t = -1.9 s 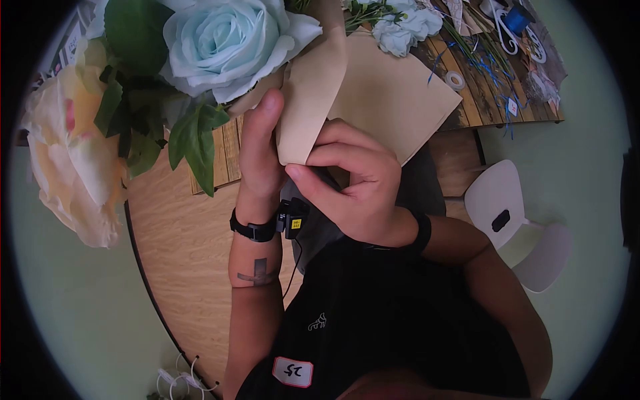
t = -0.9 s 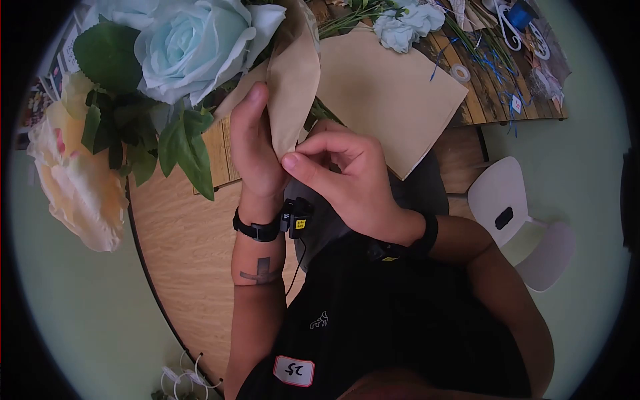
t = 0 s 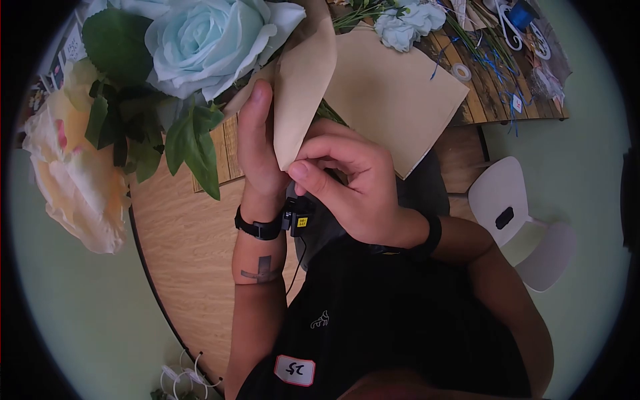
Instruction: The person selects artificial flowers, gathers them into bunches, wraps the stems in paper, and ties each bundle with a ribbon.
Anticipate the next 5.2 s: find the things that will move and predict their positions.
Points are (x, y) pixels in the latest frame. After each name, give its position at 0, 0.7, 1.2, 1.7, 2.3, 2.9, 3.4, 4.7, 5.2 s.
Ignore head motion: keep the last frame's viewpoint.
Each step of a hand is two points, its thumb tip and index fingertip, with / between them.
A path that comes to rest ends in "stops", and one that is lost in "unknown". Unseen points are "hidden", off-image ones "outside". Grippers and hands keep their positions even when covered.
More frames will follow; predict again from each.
bouquet of blue and peach roses: (172, 82) (173, 89) (168, 91) (167, 89) (170, 89) (169, 93) (164, 103) (173, 64) (219, 66)
patterned beige wrapping paper: (303, 85) (315, 88) (304, 88) (296, 89) (299, 89) (302, 90) (297, 87) (327, 59) outside
left hand: (237, 86)/(301, 70) (229, 89)/(303, 74) (229, 94)/(306, 82) (215, 94)/(299, 76) (218, 96)/(303, 85) (221, 97)/(306, 79) (289, 113)/(301, 96) (288, 118)/(310, 70) (301, 137)/(299, 109)
right hand: (296, 170)/(292, 168) (306, 177)/(311, 173) (294, 183)/(300, 181) (293, 176)/(295, 176) (291, 177)/(294, 175) (289, 182)/(295, 175) (285, 185)/(312, 187) (331, 25)/(300, 1) outside

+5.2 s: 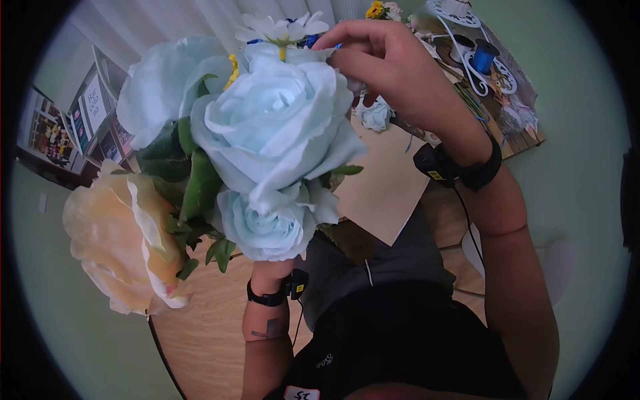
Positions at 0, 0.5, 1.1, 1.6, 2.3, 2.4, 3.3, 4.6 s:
bouquet of blue and peach roses: (235, 170) (233, 174) (263, 146) (269, 148) (269, 144) (264, 152) (307, 125) (306, 131)
patterned beige wrapping paper: (333, 130) (358, 80) (324, 216) (338, 213) (326, 208) (329, 216) (332, 188) (342, 191)
left hand: (300, 224)/(297, 202) (275, 222)/(299, 191) (312, 213)/(327, 206) (327, 218)/(341, 205) (320, 214)/(333, 208) (320, 209)/(332, 200) (320, 206)/(321, 205) (324, 194)/(325, 184)
right hand: (334, 67)/(319, 58) (375, 46)/(343, 59) (313, 201)/(301, 183) (340, 184)/(329, 182) (323, 200)/(317, 187) (324, 196)/(316, 185) (350, 166)/(321, 163) (372, 164)/(328, 164)

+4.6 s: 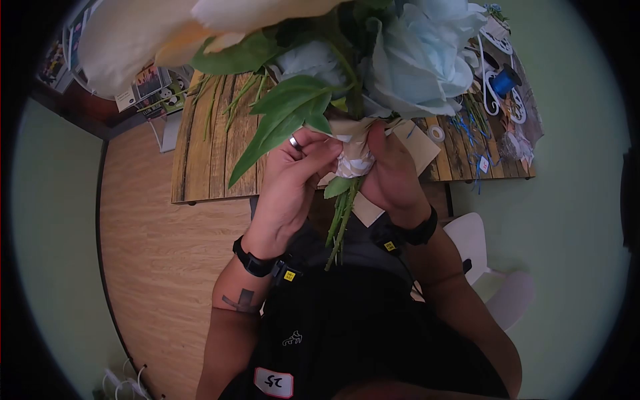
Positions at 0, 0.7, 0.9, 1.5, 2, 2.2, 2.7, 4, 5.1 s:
bouquet of blue and peach roses: (335, 70) (329, 73) (321, 86) (312, 35) (282, 68) (276, 80) (270, 106) (269, 115) (226, 71)
patterned beige wrapping paper: (353, 145) (350, 153) (341, 154) (331, 125) (331, 169) (327, 176) hidden (208, 157) (276, 131)
left hand: (332, 144)/(335, 133) (329, 152)/(335, 145) (328, 156)/(327, 148) (326, 149)/(314, 122) (303, 166)/(319, 147) (302, 169)/(319, 151) (257, 197)/(259, 171) (254, 190)/(258, 164) (255, 144)/(292, 142)
right hand: (396, 126)/(347, 112) (376, 130)/(335, 116) (367, 130)/(331, 116) (346, 110)/(316, 116) (327, 147)/(307, 135) (322, 159)/(310, 152) (435, 92)/(417, 51) (316, 151)/(321, 54) (369, 86)/(382, 40)

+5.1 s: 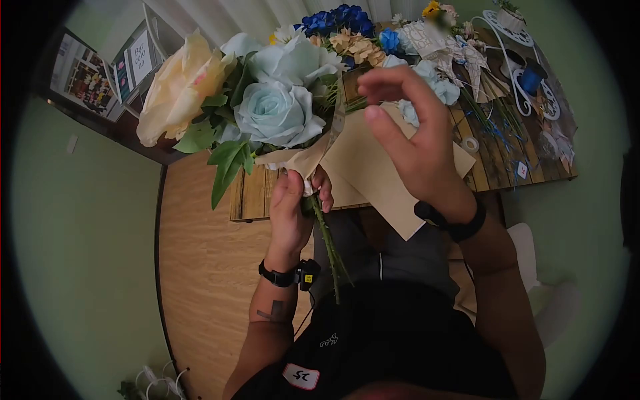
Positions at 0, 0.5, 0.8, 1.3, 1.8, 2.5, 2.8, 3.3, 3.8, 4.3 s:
bouquet of blue and peach roses: (260, 115) (273, 116) (281, 111) (297, 118) (230, 115) (213, 120) (223, 118) (231, 120) (305, 125) (292, 144)
patterned beige wrapping paper: (305, 158) (318, 165) (324, 162) (348, 125) (275, 119) (265, 127) (286, 131) (299, 137) (366, 168) (312, 142)
short blue ribbon piece: hidden hidden hidden hidden hidden (517, 150) (515, 136) (556, 147) hidden hidden
left hand: (289, 170)/(320, 166) (301, 176)/(338, 160) (305, 172)/(344, 160) (316, 173)/(348, 179) (253, 175)/(277, 176) (243, 184)/(271, 183) (261, 186)/(282, 193) (270, 184)/(295, 184) (324, 178)/(356, 185) (303, 191)/(336, 173)
right hand: (360, 116)/(366, 75) (335, 158)/(330, 164) (340, 153)/(334, 156) (349, 143)/(348, 136) (455, 129)/(449, 129) (524, 153)/(523, 149) (519, 140)/(520, 139) (554, 110)/(548, 110) (377, 154)/(377, 164) (352, 163)/(354, 166)

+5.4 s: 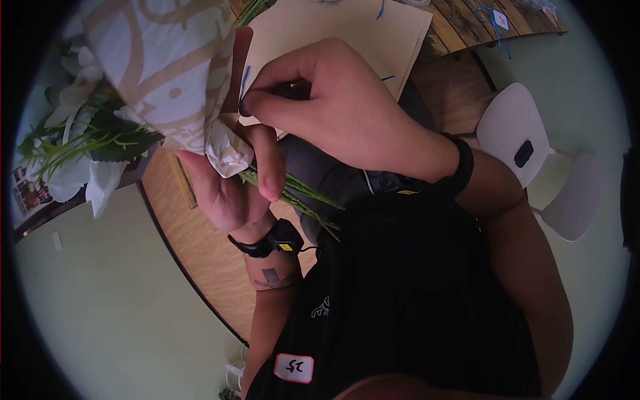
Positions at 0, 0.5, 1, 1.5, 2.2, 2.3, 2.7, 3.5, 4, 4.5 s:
bouquet of blue and peach roses: (130, 110) (150, 96) (172, 75) (211, 46) (243, 81) (251, 79) (278, 58) (148, 129) (113, 103) hidden
patterned beige wrapping paper: (175, 70) (226, 72) (216, 113) (198, 130) (224, 105) (234, 97) (274, 63) (216, 61) (193, 62) hidden
short blue ribbon piece: (245, 85) (362, 64) hidden hidden (208, 103) (209, 96) (242, 70) (259, 113) (225, 90) (218, 95)
left hand: (157, 147)/(224, 63) (176, 142)/(243, 88) (222, 112)/(251, 94) (242, 102)/(241, 85) (187, 120)/(189, 111) (183, 125)/(187, 114) (250, 90)/(242, 83) (228, 83)/(226, 69) (204, 87)/(198, 82) (173, 74)/(169, 66)
right hand: (258, 108)/(254, 115) (248, 123)/(240, 131) (210, 126)/(219, 105) (232, 88)/(231, 70) (235, 65)/(239, 70) (250, 62)/(251, 67) (234, 78)/(237, 86) (262, 37)/(258, 54) (216, 22)/(212, 44) (200, 7)/(192, 35)

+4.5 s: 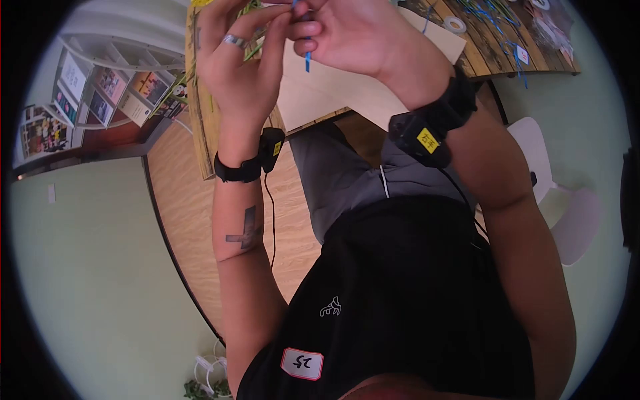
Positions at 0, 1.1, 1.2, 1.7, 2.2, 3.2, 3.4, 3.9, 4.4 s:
bouquet of blue and peach roses: hidden outside outside (310, 33) (299, 32) stops
patterned beige wrapping paper: hidden (323, 4) (319, 16) (334, 52) (329, 43) stops
short blue ribbon piece: (306, 50) (314, 33) (320, 44) (333, 75) (331, 78) (330, 78) (328, 76) (322, 72) (327, 75)
left hand: (286, 13)/(290, 4) (297, 58)/(299, 50) (303, 63)/(306, 57) (322, 92)/(316, 95) (315, 91)/(315, 86) (306, 81)/(307, 83) (310, 78)/(316, 76) (308, 79)/(314, 75) (308, 74)/(310, 74)
right hand: outside (315, 13)/(327, 42) (318, 32)/(340, 53) (328, 70)/(335, 80) (349, 79)/(351, 83) (345, 76)/(348, 76) (336, 75)/(337, 74) (329, 77)/(322, 71) (334, 75)/(335, 68)

